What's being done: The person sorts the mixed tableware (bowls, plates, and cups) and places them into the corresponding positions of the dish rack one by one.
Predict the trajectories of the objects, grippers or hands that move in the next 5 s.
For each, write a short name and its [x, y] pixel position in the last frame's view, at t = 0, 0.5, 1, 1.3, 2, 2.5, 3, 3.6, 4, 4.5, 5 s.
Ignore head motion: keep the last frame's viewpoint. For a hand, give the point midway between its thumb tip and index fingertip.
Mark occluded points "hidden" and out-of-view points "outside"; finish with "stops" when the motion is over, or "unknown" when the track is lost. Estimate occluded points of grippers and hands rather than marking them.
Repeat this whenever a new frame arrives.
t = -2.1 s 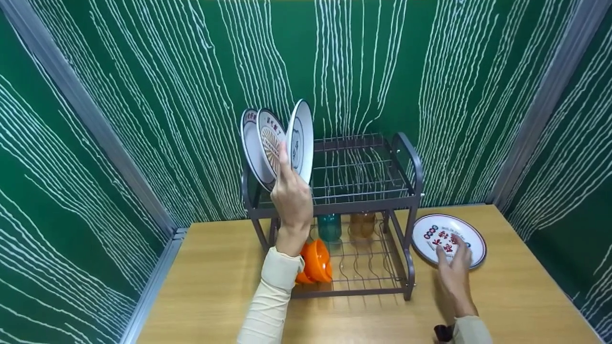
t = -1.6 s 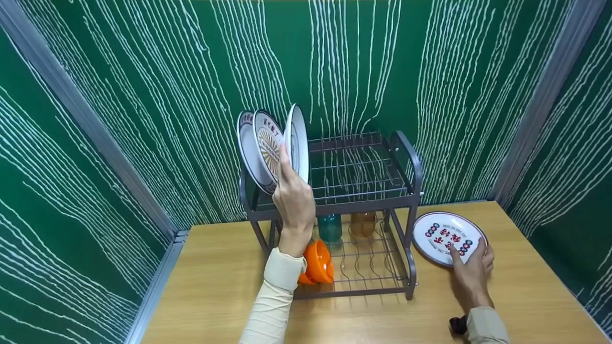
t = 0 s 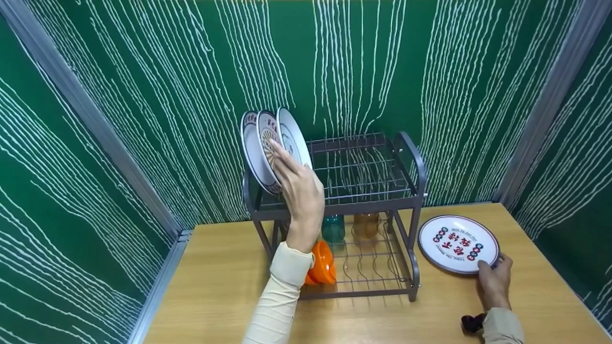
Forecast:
white plate with red Chinese characters: [459, 245] [466, 249] [470, 255] [477, 255] [486, 260] [490, 269] [480, 278] [461, 288] [443, 293] [421, 292] [406, 289]
left hand: [303, 152] [309, 155] [318, 161] [322, 174] [334, 217] [346, 241] [364, 260] [376, 270] [386, 273] [399, 283] [390, 287]
right hand: [506, 255] [519, 256] [527, 259] [534, 261] [548, 264] [554, 270] [548, 276] [527, 279] [505, 277] [480, 270] [455, 259]

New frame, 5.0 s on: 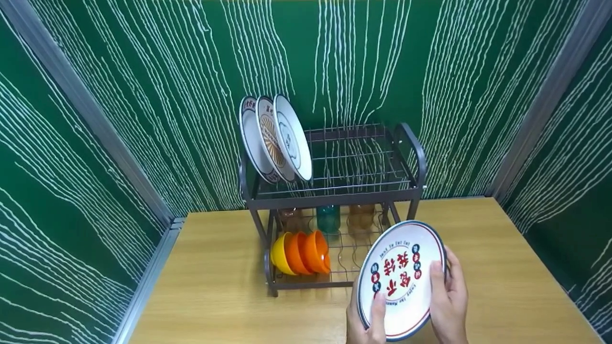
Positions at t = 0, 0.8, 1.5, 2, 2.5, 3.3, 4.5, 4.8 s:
white plate with red Chinese characters: [402, 279] [392, 274] [369, 257] [352, 238] [340, 218] [333, 186] [306, 133] [309, 127]
left hand: [388, 277] [382, 284] [363, 272] [349, 257] [339, 239] [333, 209] [308, 154] [312, 144]
right hand: [451, 250] [422, 246] [420, 243] [426, 231] [422, 222] [416, 219] [415, 214] [416, 212]

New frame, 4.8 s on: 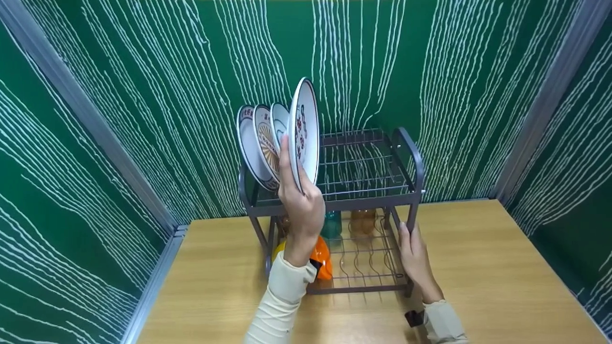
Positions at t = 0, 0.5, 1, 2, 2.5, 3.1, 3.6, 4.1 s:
left hand: [307, 152] [313, 145] [312, 146] [314, 135] [311, 130] [317, 122] [317, 134] [315, 163]
right hand: [417, 217] [416, 217] [414, 220] [413, 224] [413, 225] [413, 224] [412, 229] [418, 233]

